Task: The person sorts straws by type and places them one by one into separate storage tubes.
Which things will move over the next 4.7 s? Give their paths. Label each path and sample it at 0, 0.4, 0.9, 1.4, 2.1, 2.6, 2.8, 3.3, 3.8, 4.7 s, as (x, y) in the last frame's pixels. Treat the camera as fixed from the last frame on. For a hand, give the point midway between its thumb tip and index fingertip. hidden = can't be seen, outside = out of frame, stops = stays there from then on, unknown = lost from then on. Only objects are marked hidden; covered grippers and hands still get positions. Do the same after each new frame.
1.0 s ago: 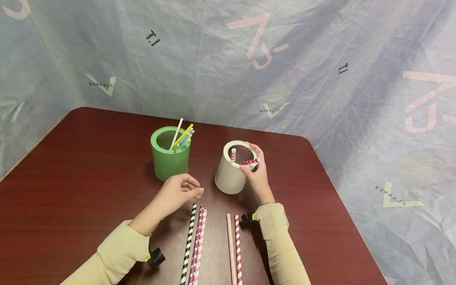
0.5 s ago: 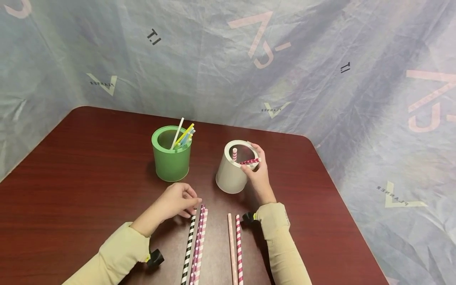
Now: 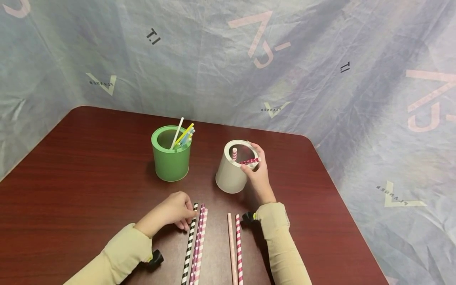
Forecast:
black and white striped straw: (190, 244) (192, 244) (193, 244) (195, 245) (189, 242) (189, 231) (191, 222) (194, 204) (200, 173) (213, 149)
left hand: (195, 215) (195, 220) (197, 221) (199, 221) (198, 214) (199, 201) (198, 197) (201, 188) (204, 167) (212, 148)

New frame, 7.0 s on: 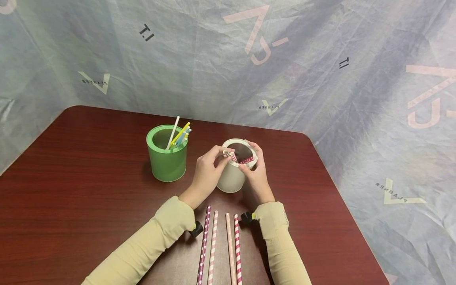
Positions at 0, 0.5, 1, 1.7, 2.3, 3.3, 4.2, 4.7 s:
purple patterned straw: (204, 245) (204, 245) (204, 245) (204, 245) (204, 245) (203, 246) (201, 244) (198, 237)
left hand: (232, 155) (232, 154) (229, 156) (216, 178) (209, 207) (207, 237) (204, 234) (204, 221)

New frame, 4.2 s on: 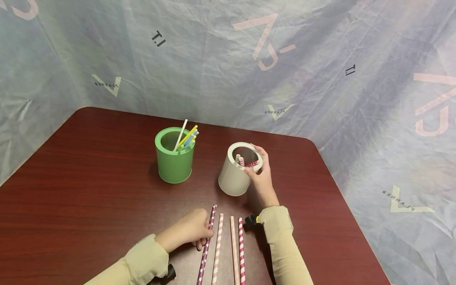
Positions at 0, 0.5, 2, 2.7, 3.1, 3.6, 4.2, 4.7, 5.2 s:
purple patterned straw: (207, 245) (203, 238) (206, 172) (222, 161) (227, 159) (236, 160) stops
left hand: (209, 236) (209, 223) (211, 170) (228, 161) (231, 159) (238, 159) (238, 158) (239, 158) (228, 163)

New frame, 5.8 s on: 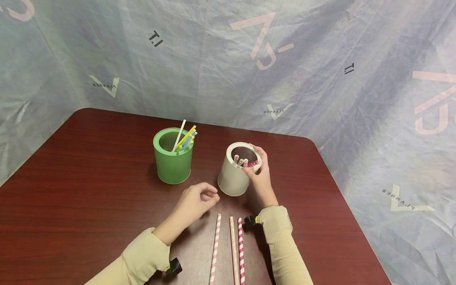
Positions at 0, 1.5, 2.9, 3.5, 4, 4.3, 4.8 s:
light pink striped straw: (215, 249) (215, 250) (210, 228) (213, 206) (213, 176) (213, 166) (220, 157)
left hand: (218, 197) (220, 247) (214, 213) (216, 199) (215, 177) (216, 167) (223, 160)

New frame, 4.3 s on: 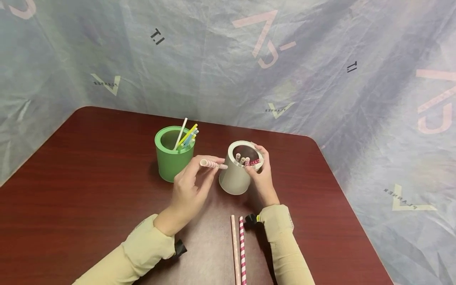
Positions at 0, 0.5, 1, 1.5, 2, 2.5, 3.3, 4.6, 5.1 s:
light pink striped straw: (214, 165) (222, 156) (233, 155) (235, 157) stops
left hand: (218, 165) (225, 159) (233, 155) (235, 156) (235, 153) (230, 151) (224, 171) (236, 237) (239, 241)

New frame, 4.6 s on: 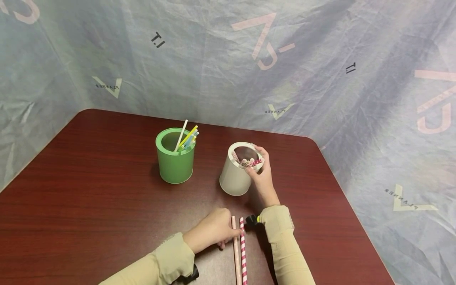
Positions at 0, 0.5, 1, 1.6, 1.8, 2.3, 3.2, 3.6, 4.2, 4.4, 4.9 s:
pale peach straw: (236, 251) (236, 252) (224, 250) (217, 249) (216, 249) (208, 244) (212, 218) (214, 198) (211, 167) (211, 158) (216, 152)
red and white striped straw: (243, 252) (242, 252) (228, 249) (221, 248) stops
left hand: (236, 238) (240, 242) (225, 236) (222, 232) (222, 230) (222, 218) (222, 196) (223, 185) (215, 167) (212, 158) (216, 153)

